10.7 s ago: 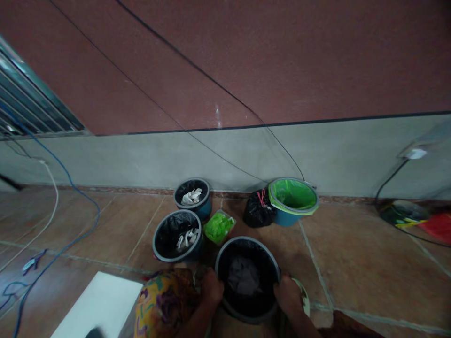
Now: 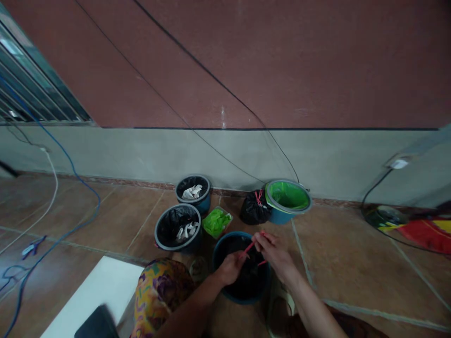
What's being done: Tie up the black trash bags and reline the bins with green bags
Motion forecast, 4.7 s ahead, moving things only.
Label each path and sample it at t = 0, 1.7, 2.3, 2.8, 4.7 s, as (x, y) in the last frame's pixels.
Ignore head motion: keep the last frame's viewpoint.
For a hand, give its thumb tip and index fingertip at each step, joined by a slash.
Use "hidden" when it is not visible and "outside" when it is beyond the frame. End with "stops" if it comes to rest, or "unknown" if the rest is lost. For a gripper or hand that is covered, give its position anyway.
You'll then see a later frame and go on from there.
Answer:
left hand: (248, 255)/(252, 261) (257, 262)/(255, 276) (246, 254)/(248, 259) (242, 257)/(247, 255) (243, 251)/(241, 252)
right hand: (254, 234)/(253, 245) (240, 243)/(241, 246) (251, 264)/(251, 277) unknown

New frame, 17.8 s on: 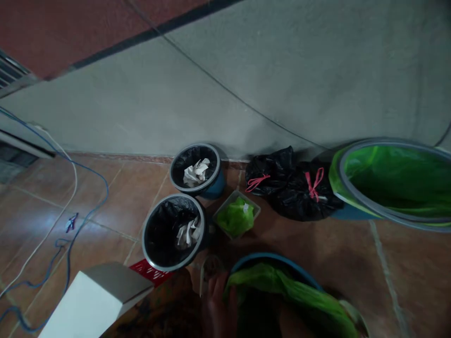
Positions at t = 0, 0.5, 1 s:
green trash bag: (285, 304) (283, 315) outside
left hand: (230, 287)/(230, 272) (221, 292)/(225, 276) (227, 289)/(229, 280)

